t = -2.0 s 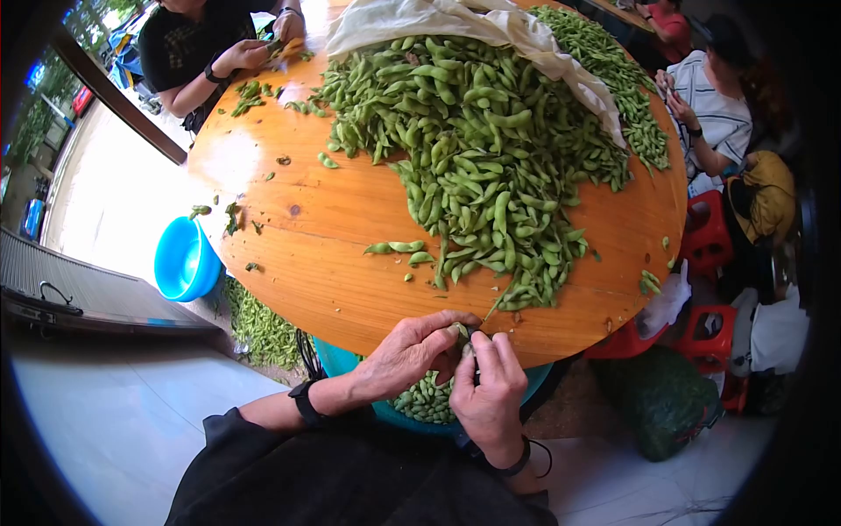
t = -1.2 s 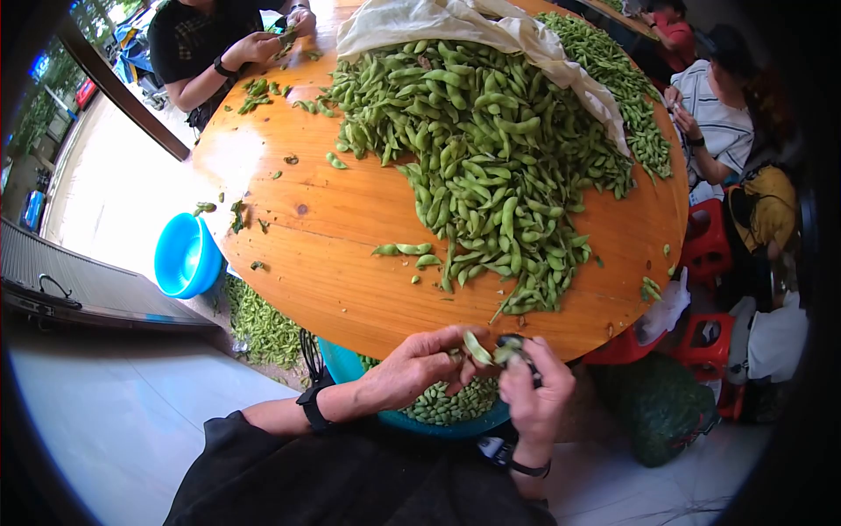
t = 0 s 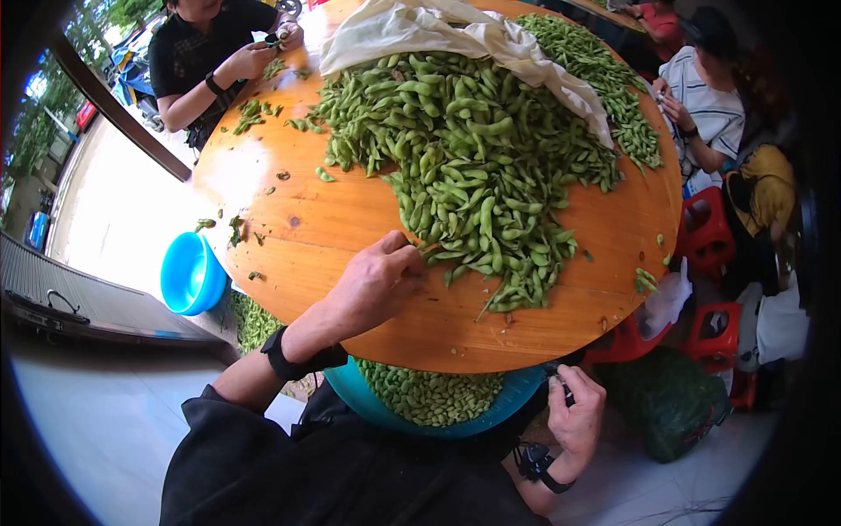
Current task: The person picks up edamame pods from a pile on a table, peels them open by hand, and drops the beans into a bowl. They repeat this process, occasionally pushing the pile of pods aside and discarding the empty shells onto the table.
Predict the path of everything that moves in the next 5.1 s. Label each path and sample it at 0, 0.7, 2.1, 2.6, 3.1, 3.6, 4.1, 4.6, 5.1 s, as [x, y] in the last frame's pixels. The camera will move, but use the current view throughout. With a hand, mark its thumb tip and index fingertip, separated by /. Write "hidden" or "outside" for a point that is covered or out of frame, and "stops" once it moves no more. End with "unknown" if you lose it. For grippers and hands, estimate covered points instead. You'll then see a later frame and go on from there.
small black shelling tool: [555, 375] [471, 353] [502, 363] [579, 356] [605, 364] [450, 316] [454, 332] [452, 368] [464, 379]
green edamame pod: [411, 243] hidden hidden [560, 368] hidden hidden hidden hidden hidden
green edamame pod: hidden hidden [397, 243] [397, 243] [420, 284] [443, 325] [449, 342] [437, 374] [544, 392]
left hand: [414, 276]/[415, 271] [414, 276]/[421, 262] [419, 385]/[428, 376] [416, 316]/[437, 282] [396, 253]/[404, 243] [432, 330]/[429, 324] [440, 339]/[435, 352] [425, 384]/[424, 372] [428, 391]/[426, 384]
right hand: [556, 382]/[558, 370] [473, 366]/[469, 349] [502, 380]/[501, 362] [570, 369]/[572, 361] [602, 376]/[605, 363] [453, 334]/[441, 318] [460, 348]/[450, 335] [460, 383]/[461, 371] [457, 402]/[467, 384]

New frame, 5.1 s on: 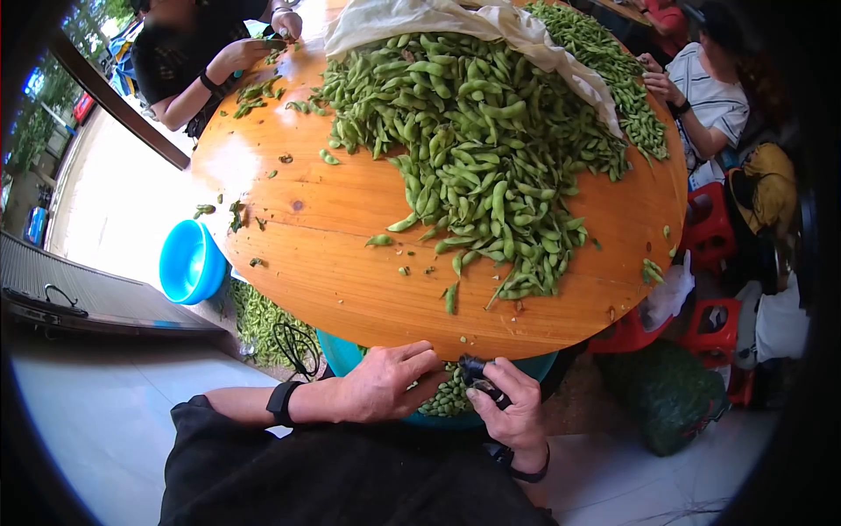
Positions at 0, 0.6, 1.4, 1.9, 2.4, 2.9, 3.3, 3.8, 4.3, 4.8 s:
small black shelling tool: [474, 368] [647, 396] [480, 316] [479, 319] [474, 326] [473, 320] [584, 362] [601, 351] [458, 306] [462, 313]
green edamame pod: [554, 382] [635, 387] hidden hidden hidden hidden hidden hidden hidden hidden
green edamame pod: [451, 297] [458, 295] [476, 326] [479, 328] [469, 332] [459, 325] [572, 369] hidden hidden hidden
short green edamame pod: [380, 241] [380, 241] [380, 241] [380, 241] [380, 241] [380, 241] [380, 241] [378, 241] [448, 315] [454, 324]
left hand: [438, 381]/[436, 373] [449, 313]/[443, 301] [464, 328]/[462, 329] [463, 333]/[463, 341] [456, 327]/[454, 351] [449, 327]/[452, 339] [437, 404]/[451, 402] [374, 244]/[379, 231] [439, 318]/[435, 316] [447, 324]/[443, 337]
right hand: [467, 392]/[477, 374] [646, 385]/[657, 382] [481, 336]/[474, 325] [482, 336]/[473, 323] [476, 340]/[472, 333] [473, 337]/[475, 325] [583, 377]/[582, 365] [598, 363]/[600, 349] [458, 329]/[447, 306] [465, 334]/[456, 321]

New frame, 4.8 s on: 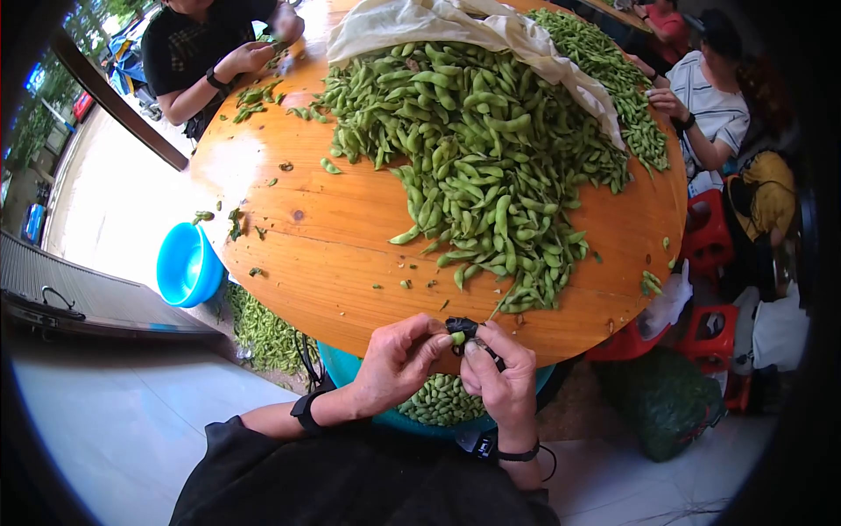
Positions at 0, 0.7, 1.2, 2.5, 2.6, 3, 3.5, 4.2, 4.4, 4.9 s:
small black shelling tool: [464, 327] [466, 333] [462, 346] [458, 318] [451, 317] [450, 322] [452, 347] [469, 340] [469, 336] [471, 332]
short green edamame pod: [456, 338] [461, 344] [460, 357] hidden hidden hidden hidden hidden hidden hidden
curved green edamame pod: [405, 237] [405, 237] [405, 237] [442, 310] [448, 317] [449, 324] [449, 353] [456, 339] stops
left hand: [449, 339]/[444, 350] [449, 328]/[447, 349] [454, 361]/[452, 349] [433, 322]/[427, 317] [436, 329]/[433, 324] [439, 340]/[428, 334] [453, 363]/[455, 346] [455, 342]/[479, 334] [450, 341]/[478, 324] [454, 340]/[484, 325]
right hand: [467, 349]/[458, 335] [472, 352]/[463, 340] [464, 366]/[464, 349] [457, 336]/[444, 320] [453, 334]/[438, 322] [456, 339]/[441, 329] [457, 365]/[452, 349] [469, 356]/[471, 339] [468, 358]/[468, 335] [469, 350]/[472, 332]

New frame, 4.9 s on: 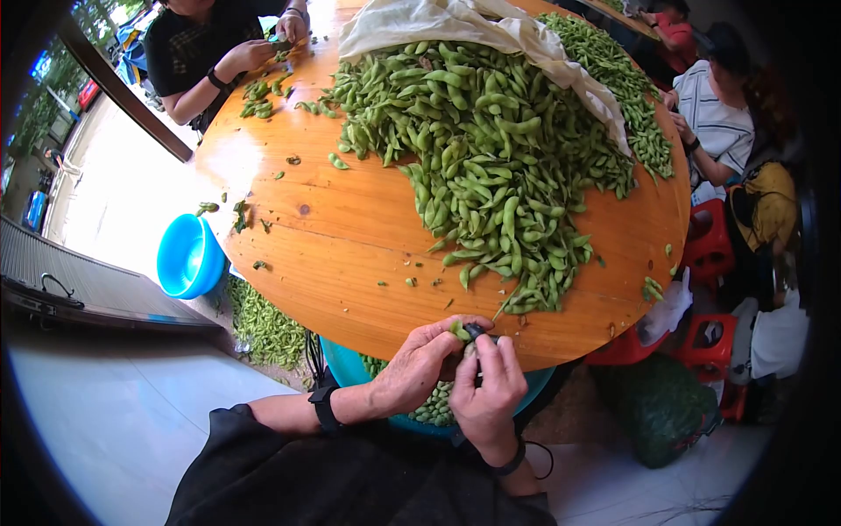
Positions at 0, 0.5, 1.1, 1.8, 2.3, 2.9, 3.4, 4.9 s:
small black shelling tool: [476, 331] [587, 402] [601, 409] [594, 400] [594, 398] [588, 396] [588, 397] [468, 321]
curved green edamame pod: [460, 331] [567, 400] hidden hidden hidden hidden hidden hidden
thin green stem: [503, 306] [503, 306] [486, 296] [279, 212] stops
left hand: [459, 339]/[488, 325] [478, 410]/[496, 393] [465, 316]/[459, 313] [497, 429]/[527, 366] [373, 270]/[345, 215] [399, 293]/[400, 230] [375, 328]/[367, 265] [450, 330]/[450, 334]
right hand: [473, 350]/[477, 331] [583, 407]/[583, 400] [601, 413]/[604, 400] [590, 407]/[593, 395] [589, 409]/[592, 396] [588, 400]/[590, 391] [587, 400]/[589, 390] [467, 346]/[462, 330]

